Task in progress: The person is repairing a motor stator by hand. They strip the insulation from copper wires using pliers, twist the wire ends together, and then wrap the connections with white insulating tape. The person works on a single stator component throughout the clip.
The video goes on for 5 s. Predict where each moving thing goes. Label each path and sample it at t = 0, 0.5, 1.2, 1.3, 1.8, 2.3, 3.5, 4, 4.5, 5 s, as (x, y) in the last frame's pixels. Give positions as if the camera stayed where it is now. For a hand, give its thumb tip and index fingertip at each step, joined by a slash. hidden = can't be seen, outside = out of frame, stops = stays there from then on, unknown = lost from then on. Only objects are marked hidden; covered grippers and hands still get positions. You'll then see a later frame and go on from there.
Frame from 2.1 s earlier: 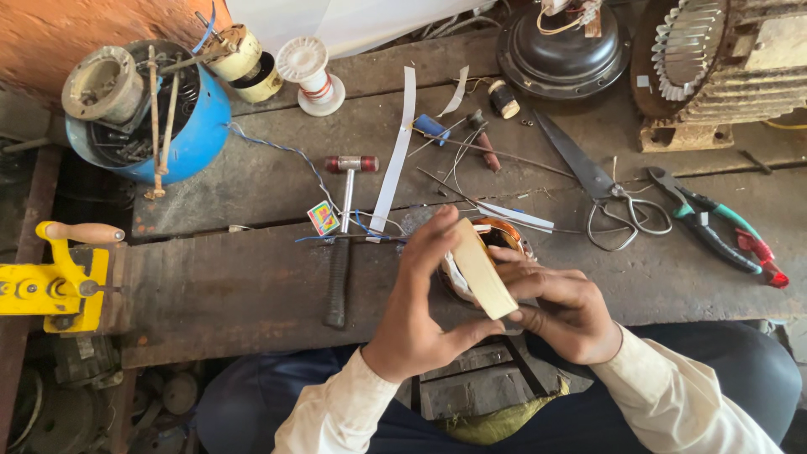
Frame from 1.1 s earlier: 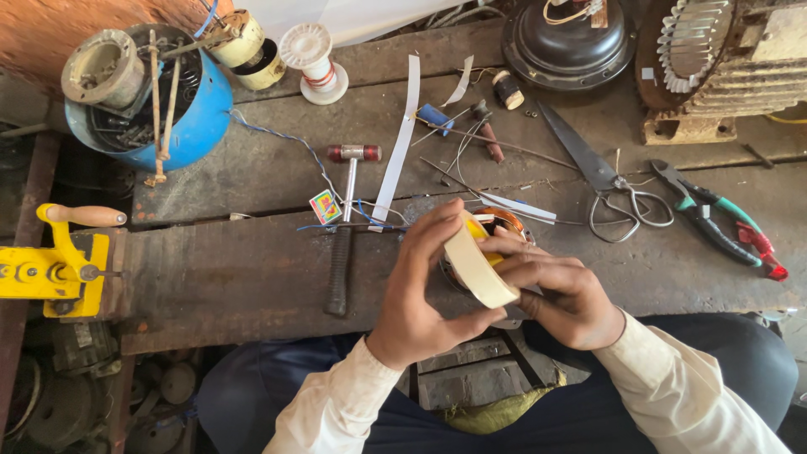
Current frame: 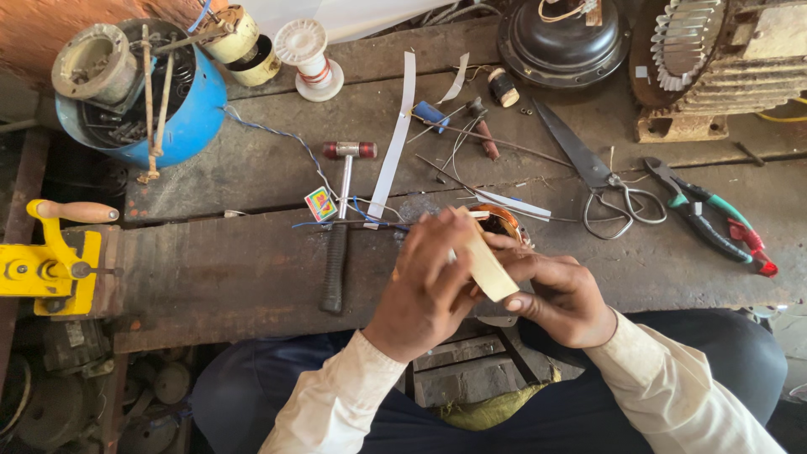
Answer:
roll of masking tape: (483, 257) (476, 259) (476, 262) (480, 264) (481, 253) (486, 254) (493, 246) (517, 246) (523, 246) (521, 238)
left hand: (488, 288)/(473, 252) (491, 298)/(459, 233) (488, 294)/(477, 236) (483, 288)/(497, 255) (490, 297)/(461, 221) (497, 292)/(521, 284) (489, 281)/(485, 252) (480, 276)/(482, 258) (481, 275)/(474, 264) (485, 244)/(478, 243)
right hand: (506, 304)/(491, 286) (507, 301)/(489, 278) (509, 302)/(488, 278) (506, 300)/(490, 275) (506, 297)/(492, 281) (525, 291)/(506, 280) (498, 292)/(484, 255) (498, 299)/(492, 247) (508, 304)/(495, 248) (494, 285)/(493, 238)

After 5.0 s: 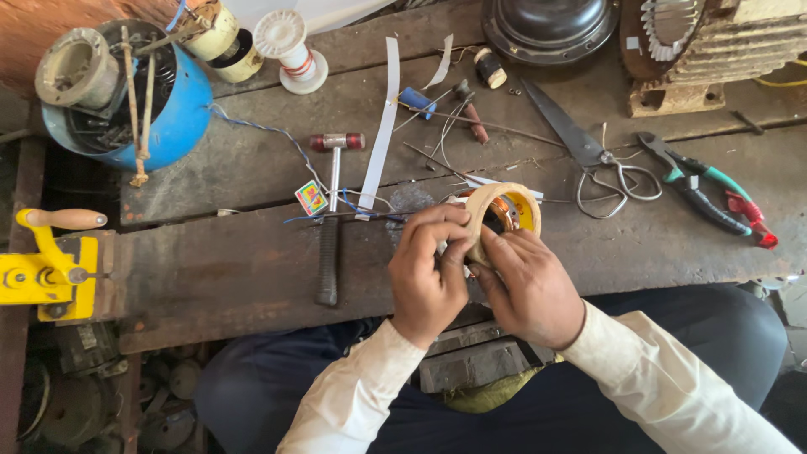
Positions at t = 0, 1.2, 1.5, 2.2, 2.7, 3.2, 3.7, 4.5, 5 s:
roll of masking tape: (502, 224) (484, 258) (504, 313) (499, 320) (503, 326) (650, 412) (574, 235) (582, 231) (582, 231)
short piece of white tape: hidden hidden hidden (451, 258) (452, 259) (367, 200) (455, 261) (501, 247) (480, 274)
left hand: (465, 232)/(457, 231) (451, 234)/(454, 225) (463, 260)/(467, 251) (420, 245)/(422, 241) (421, 230)/(419, 228) (335, 189)/(335, 182) (431, 254)/(398, 219) (426, 239)/(426, 233) (453, 277)/(447, 272)
right hand: (479, 273)/(475, 225) (508, 256)/(483, 240) (491, 282)/(468, 243) (489, 297)/(475, 269) (489, 290)/(480, 275) (565, 306)/(565, 299) (575, 212)/(573, 178) (539, 236)/(534, 230) (508, 269)/(512, 259)

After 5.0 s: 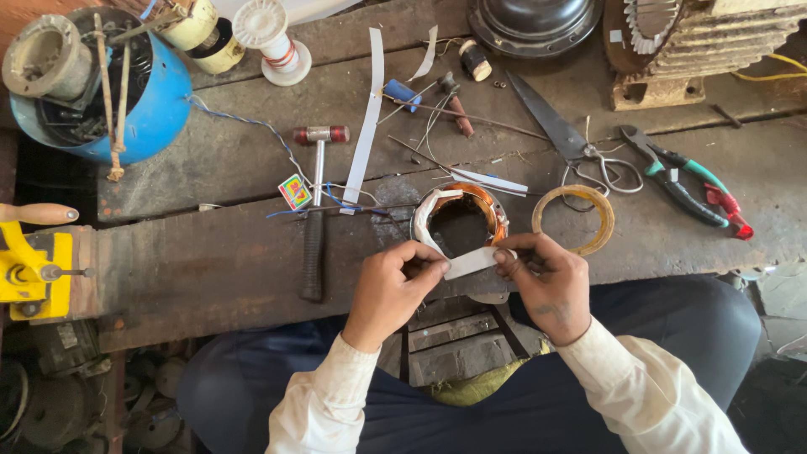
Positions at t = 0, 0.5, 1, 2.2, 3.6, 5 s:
short piece of white tape: (472, 262) (470, 267) (476, 272) (477, 263) (474, 255) (483, 250)
left hand: (444, 265)/(439, 261) (445, 267)/(434, 265) (447, 279)/(438, 274) (448, 275)/(437, 270) (465, 272)/(466, 249) (476, 276)/(479, 252)
right hand: (500, 257)/(503, 247) (498, 265)/(507, 257) (506, 274)/(511, 265) (506, 258)/(513, 248) (496, 260)/(487, 243) (521, 233)/(497, 222)

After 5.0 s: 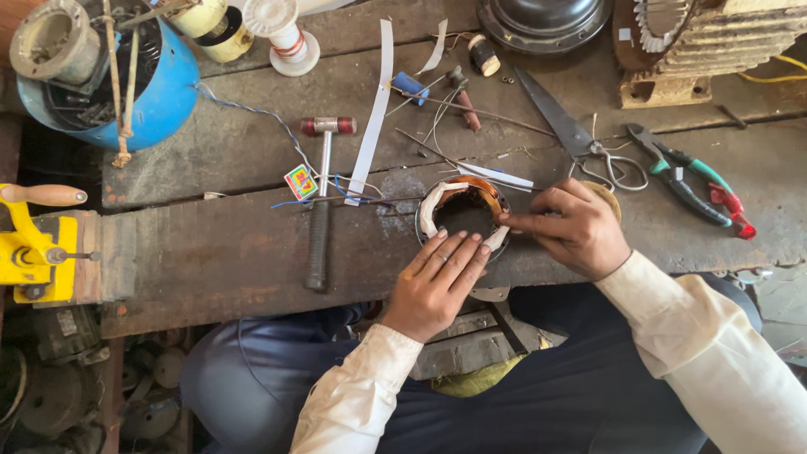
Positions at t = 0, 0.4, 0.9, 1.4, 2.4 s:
copper-wound motor stator: (463, 222) (463, 223) (478, 244) (494, 271) (446, 239)
short piece of white tape: (488, 246) (489, 245) (499, 277) (476, 310) (416, 262)
left hand: (480, 272)/(485, 247) (502, 276)/(478, 228) (467, 281)/(472, 269) (459, 298)/(466, 295) (402, 254)/(415, 246)
right hand: (527, 231)/(503, 218) (557, 187)/(562, 172) (562, 184)/(566, 174) (466, 188)/(488, 200) (536, 127)/(529, 116)

